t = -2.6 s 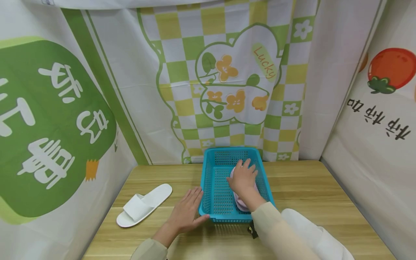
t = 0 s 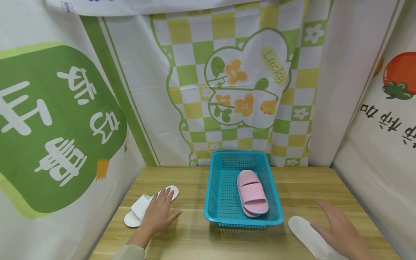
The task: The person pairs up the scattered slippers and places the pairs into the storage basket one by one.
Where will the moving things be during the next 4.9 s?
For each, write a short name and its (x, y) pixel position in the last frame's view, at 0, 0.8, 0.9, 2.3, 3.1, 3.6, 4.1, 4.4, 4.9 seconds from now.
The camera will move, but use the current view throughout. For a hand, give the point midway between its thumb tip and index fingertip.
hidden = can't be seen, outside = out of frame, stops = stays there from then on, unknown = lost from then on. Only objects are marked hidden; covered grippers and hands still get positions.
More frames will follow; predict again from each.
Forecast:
white slipper: (319, 243) (319, 243) (319, 243) (320, 243) (323, 244) (324, 245) (325, 242) (326, 238) (327, 231)
left hand: (173, 199) (157, 197) (156, 197) (146, 203) (146, 203) (146, 203) (146, 204) (147, 202) (149, 199)
right hand: (304, 209) (311, 228) (311, 231) (312, 244) (316, 248) (317, 249) (318, 245) (319, 242) (321, 234)

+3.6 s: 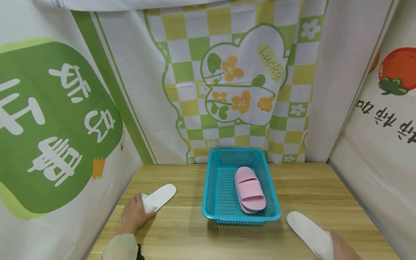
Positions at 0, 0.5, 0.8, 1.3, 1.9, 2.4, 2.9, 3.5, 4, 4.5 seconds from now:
white slipper: (150, 204) (151, 204) (152, 203) (154, 199) (158, 195) (161, 193) (168, 189) (177, 185) (184, 185) (191, 186)
white slipper: (320, 240) (321, 238) (322, 234) (324, 227) (324, 215) (321, 205) (319, 198) (316, 193) (309, 192) (299, 190)
left hand: (143, 202) (144, 202) (145, 201) (146, 198) (150, 194) (153, 192) (159, 188) (167, 184) (174, 184) (180, 185)
right hand: (313, 244) (315, 240) (316, 237) (318, 229) (316, 216) (314, 208) (311, 198) (309, 194) (301, 194) (292, 193)

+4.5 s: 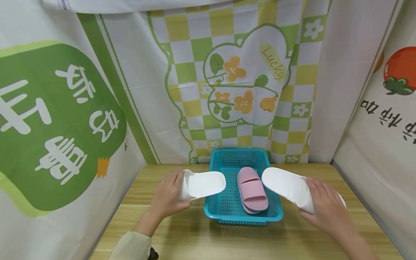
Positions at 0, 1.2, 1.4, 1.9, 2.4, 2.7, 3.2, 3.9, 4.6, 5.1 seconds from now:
white slipper: (193, 186) (208, 190) (210, 191) (213, 193) (217, 195) (219, 196) (219, 197) (220, 198) (223, 200) (225, 200)
white slipper: (302, 191) (281, 189) (277, 190) (270, 191) (263, 193) (260, 195) (255, 196) (252, 198) (248, 200) (247, 200)
left hand: (183, 184) (196, 188) (197, 188) (201, 190) (205, 192) (207, 193) (210, 194) (214, 196) (217, 197) (219, 198)
right hand: (294, 194) (276, 193) (273, 193) (266, 194) (259, 196) (256, 198) (253, 199) (248, 201) (244, 202) (242, 203)

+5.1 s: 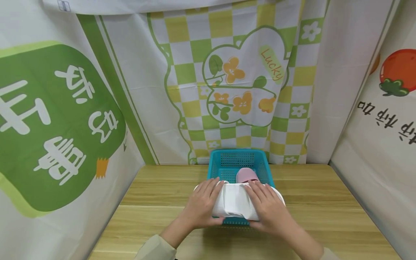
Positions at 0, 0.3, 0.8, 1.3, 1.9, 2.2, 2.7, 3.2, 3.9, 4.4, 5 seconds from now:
white slipper: (246, 200) (244, 201) (242, 202) (241, 202) (240, 203) (239, 203) (238, 204) (237, 205) stops
right hand: (240, 203) (239, 203) (237, 203) (235, 204) (232, 203) (231, 203) (230, 204) (230, 205) (232, 210) stops

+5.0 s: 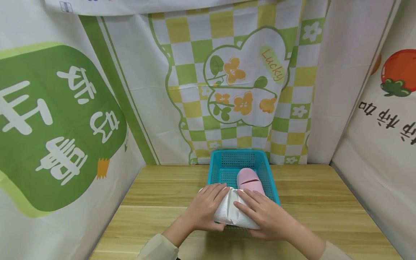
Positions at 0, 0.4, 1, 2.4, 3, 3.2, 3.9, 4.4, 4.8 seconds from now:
white slipper: (227, 207) (227, 207) (227, 206) (231, 196) (237, 188) (239, 186) (239, 181) (238, 175) (238, 170)
white slipper: (239, 209) (239, 209) (239, 208) (243, 200) (248, 193) (250, 191) (250, 186) (248, 180) (247, 178)
left hand: (221, 203) (221, 204) (221, 203) (214, 199) (207, 200) stops
right hand: (235, 213) (235, 214) (234, 213) (239, 206) (244, 198) (245, 196) (243, 191) (239, 185) (239, 181)

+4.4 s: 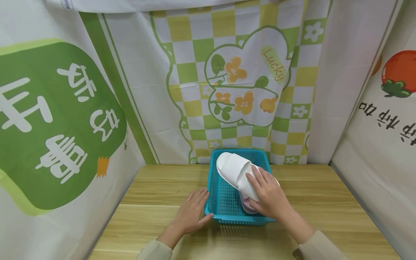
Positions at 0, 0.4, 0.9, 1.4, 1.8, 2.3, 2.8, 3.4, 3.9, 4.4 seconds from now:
white slipper: (239, 174) (239, 170) (239, 167) (238, 165) (236, 166) (234, 167) (232, 171) (230, 175) (229, 177) (229, 179)
white slipper: (249, 180) (248, 177) (246, 175) (243, 175) (241, 176) (238, 178) (235, 180) (232, 183) stops
right hand: (240, 184) (239, 180) (236, 175) (233, 171) (230, 170) (227, 171) (224, 173) (221, 176) (220, 178) (218, 179)

